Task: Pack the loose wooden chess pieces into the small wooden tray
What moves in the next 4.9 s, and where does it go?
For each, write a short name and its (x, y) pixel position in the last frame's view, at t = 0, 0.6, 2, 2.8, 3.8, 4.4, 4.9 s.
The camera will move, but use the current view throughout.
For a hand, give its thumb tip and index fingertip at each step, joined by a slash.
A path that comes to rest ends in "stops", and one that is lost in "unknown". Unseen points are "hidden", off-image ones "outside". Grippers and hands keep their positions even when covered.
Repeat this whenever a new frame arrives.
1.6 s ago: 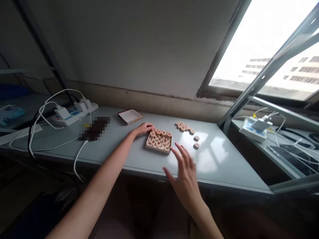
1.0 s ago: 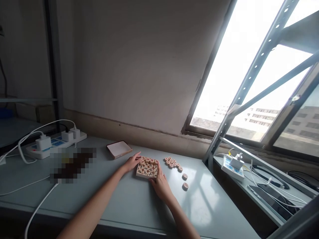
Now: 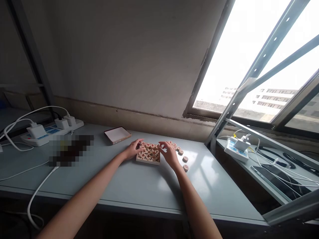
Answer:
round wooden chess piece: (160, 146) (151, 150) hidden hidden hidden hidden hidden
round wooden chess piece: hidden (166, 144) (164, 146) (154, 151) stops
round wooden chess piece: (169, 149) (169, 149) hidden hidden (167, 149) (162, 147) (159, 153)
right hand: (160, 147)/(159, 144) (152, 153)/(151, 154) (164, 147)/(164, 147) (155, 153)/(155, 151) (166, 150)/(164, 149) (163, 148)/(162, 145) (160, 154)/(158, 153)

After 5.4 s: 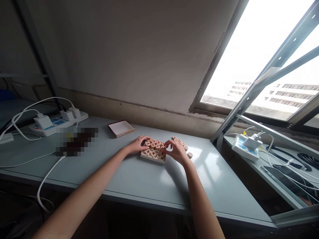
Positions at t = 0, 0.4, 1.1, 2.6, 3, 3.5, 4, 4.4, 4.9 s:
round wooden chess piece: hidden hidden (182, 147) (148, 148) hidden hidden hidden hidden hidden
round wooden chess piece: (190, 155) (190, 155) (190, 155) (190, 155) (183, 152) (172, 144) (152, 150) stops
round wooden chess piece: (190, 164) (190, 164) (190, 164) (190, 164) (190, 164) (190, 164) (190, 164) (190, 164) (183, 159)
right hand: (162, 149)/(165, 147) (168, 144)/(168, 147) (180, 146)/(180, 143) (167, 142)/(164, 140) (183, 152)/(180, 149) (172, 143)/(170, 142) (153, 151)/(150, 150) (153, 151)/(151, 149) (176, 146)/(178, 146)

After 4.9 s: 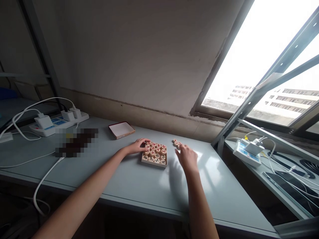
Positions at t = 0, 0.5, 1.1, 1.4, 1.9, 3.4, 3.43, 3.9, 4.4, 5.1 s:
round wooden chess piece: (183, 163) (177, 158) (156, 154) (158, 154) (158, 154) (158, 154) (158, 154) (158, 154) (158, 154) hidden
round wooden chess piece: (176, 144) (176, 144) (176, 144) (176, 144) hidden (163, 155) stops
round wooden chess piece: hidden hidden hidden hidden hidden hidden hidden (179, 160) (173, 150) (147, 154)
right hand: (176, 150)/(179, 150) (173, 159)/(174, 158) (157, 156)/(156, 155) (159, 156)/(157, 150) (167, 149)/(165, 146) (163, 158)/(163, 156) (163, 158)/(163, 156) (174, 154)/(177, 150) (171, 150)/(170, 149) (147, 158)/(146, 154)

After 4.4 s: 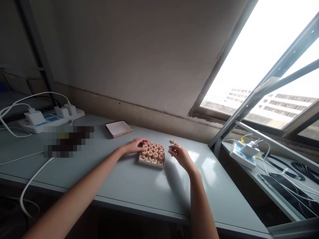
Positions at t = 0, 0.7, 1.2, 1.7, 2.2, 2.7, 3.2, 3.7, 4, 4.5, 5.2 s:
round wooden chess piece: (171, 150) (145, 154) (144, 155) stops
round wooden chess piece: (181, 148) (181, 148) (181, 148) (180, 149) (156, 151) (149, 156) stops
round wooden chess piece: (176, 144) (176, 144) (176, 144) (176, 144) (176, 144) (176, 144) (176, 144) (166, 150) (157, 157) (155, 159) (155, 159)
right hand: (169, 150)/(168, 150) (144, 158)/(143, 154) (148, 155)/(146, 156) (179, 150)/(179, 147) (157, 153)/(156, 150) (150, 158)/(149, 155) (175, 148)/(176, 144) (166, 150)/(165, 149) (158, 160)/(156, 157) (158, 161)/(155, 156) (173, 142)/(171, 140)

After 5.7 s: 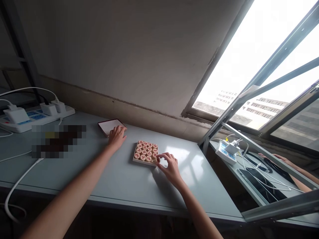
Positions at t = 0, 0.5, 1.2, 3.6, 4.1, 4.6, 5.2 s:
printed box lid: (112, 127) (111, 127) (133, 120) (148, 152) (148, 152) (148, 152) (149, 148)
left hand: (125, 135)/(127, 130) (117, 134)/(121, 132) (126, 122)/(127, 122) (139, 143)/(134, 148) (139, 143)/(135, 149) (139, 142)/(138, 141) (145, 140)/(144, 129)

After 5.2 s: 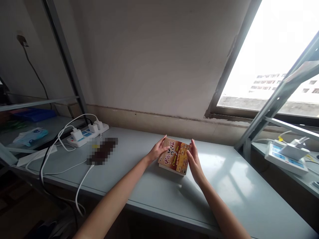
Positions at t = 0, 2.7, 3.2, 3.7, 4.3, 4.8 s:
printed box lid: (174, 155) (143, 140) stops
left hand: (169, 147)/(167, 136) (159, 148)/(160, 150) (159, 148)/(160, 151) (159, 150)/(162, 148) (161, 148)/(165, 145) (161, 151)/(165, 148)

